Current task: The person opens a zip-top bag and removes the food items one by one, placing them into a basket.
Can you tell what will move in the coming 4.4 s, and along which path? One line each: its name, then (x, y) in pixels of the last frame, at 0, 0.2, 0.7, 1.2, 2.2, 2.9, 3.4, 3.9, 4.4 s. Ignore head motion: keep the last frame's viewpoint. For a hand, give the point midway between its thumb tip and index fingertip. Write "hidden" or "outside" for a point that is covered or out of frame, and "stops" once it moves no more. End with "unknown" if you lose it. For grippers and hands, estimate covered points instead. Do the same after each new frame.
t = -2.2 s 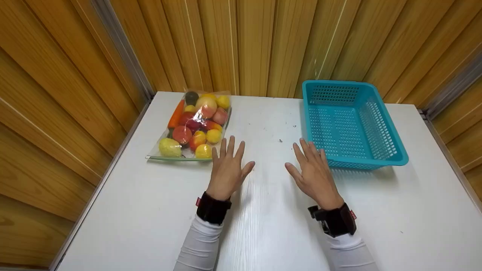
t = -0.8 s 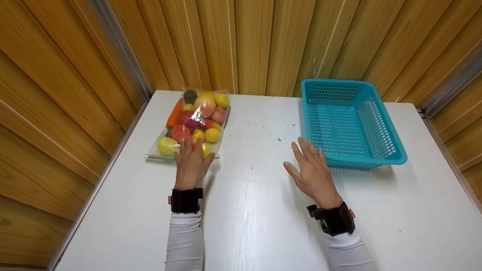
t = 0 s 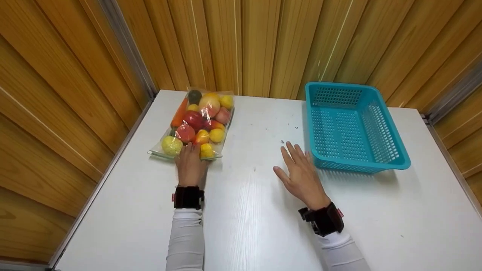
clear zip-top bag of toy fruit and vegetables: (197, 126) (199, 126) (204, 127) (207, 128) (224, 129) (247, 129) (256, 129) stops
pale green toy cabbage: (172, 146) (174, 147) (181, 149) (187, 152) (199, 153) (235, 155) (241, 147) (244, 143) (249, 142)
left hand: (209, 154) (210, 153) (217, 158) (224, 160) (234, 160) (235, 153) (234, 152) (238, 150) (247, 148)
right hand: (283, 160) (267, 161) (240, 162) (242, 165) (261, 157) (291, 151) (306, 154) (305, 157) (285, 155)

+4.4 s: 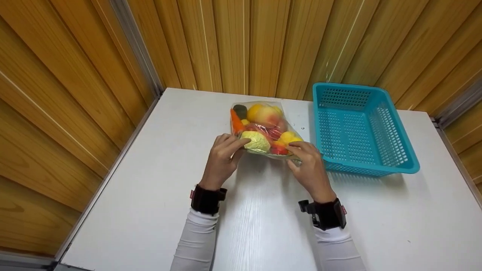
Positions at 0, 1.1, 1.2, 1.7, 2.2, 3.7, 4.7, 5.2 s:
clear zip-top bag of toy fruit and vegetables: (264, 131) (265, 132) (265, 132) (265, 135) (265, 137) (269, 141) stops
pale green toy cabbage: (255, 142) (261, 145) (262, 144) (262, 146) (263, 151) stops
left hand: (253, 148) (250, 157) (249, 156) (251, 150) (256, 156) (260, 164) (263, 164) (256, 157)
right hand: (291, 156) (299, 152) (299, 152) (299, 155) (287, 161) (265, 164) stops

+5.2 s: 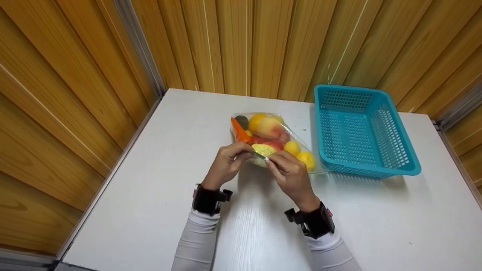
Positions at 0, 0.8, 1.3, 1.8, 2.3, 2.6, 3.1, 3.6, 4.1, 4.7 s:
pale green toy cabbage: (263, 154) (260, 154) (259, 152) (259, 153) (259, 152) (259, 152) (259, 151) (258, 150) (256, 149) (254, 148)
left hand: (258, 157) (253, 152) (250, 149) (250, 151) (250, 150) (250, 150) (249, 149) (246, 147) (243, 145) (240, 143)
right hand: (271, 163) (272, 164) (273, 163) (274, 164) (275, 165) (275, 164) (276, 164) (277, 163) (279, 163) (282, 163)

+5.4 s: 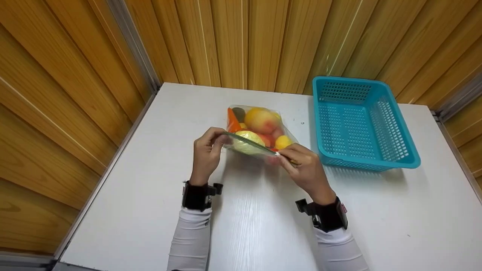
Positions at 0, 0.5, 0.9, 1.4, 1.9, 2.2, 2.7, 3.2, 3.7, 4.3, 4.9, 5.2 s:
pale green toy cabbage: (249, 142) (247, 142) (246, 141) (244, 141) (244, 140) (243, 140) (242, 139) stops
left hand: (233, 138) (230, 137) (229, 136) (227, 135) (226, 134) (225, 134) (223, 134) (222, 133) stops
right hand: (283, 158) (286, 157) (287, 157) (288, 156) (291, 156) (292, 156) (294, 156) (295, 156) (297, 155) (299, 155) stops

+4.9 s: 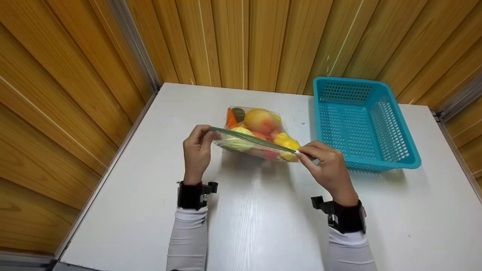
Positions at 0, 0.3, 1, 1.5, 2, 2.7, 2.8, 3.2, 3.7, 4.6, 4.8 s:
pale green toy cabbage: (240, 139) (239, 138) (239, 138) (239, 138) (238, 138) (237, 138) (237, 138) (237, 138) (240, 144) (247, 145) (247, 146)
left hand: (220, 133) (220, 133) (219, 133) (218, 133) (217, 133) (217, 133) (217, 133) (217, 132) (226, 138) (240, 144) (240, 145)
right hand: (301, 155) (302, 155) (305, 156) (306, 155) (309, 155) (313, 154) (313, 155) (314, 154) (313, 154) (304, 167) (309, 169)

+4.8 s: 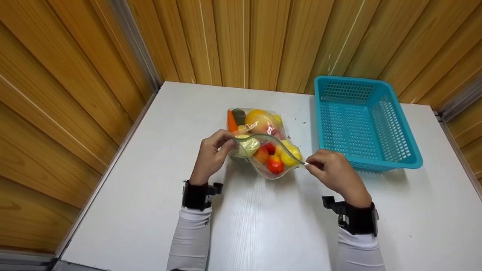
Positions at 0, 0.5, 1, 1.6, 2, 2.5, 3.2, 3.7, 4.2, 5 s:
pale green toy cabbage: (247, 145) (248, 146) (249, 146) (248, 148) (248, 147) (253, 144) (256, 148) (257, 155) (260, 157) (265, 157)
left hand: (240, 144) (243, 144) (244, 145) (241, 151) (241, 157) (247, 153) (248, 152) (249, 157) (252, 159) (239, 147)
right hand: (310, 169) (301, 160) (274, 165) (271, 161) (273, 156) (275, 153) (276, 156) (268, 160) (266, 163) (272, 159)

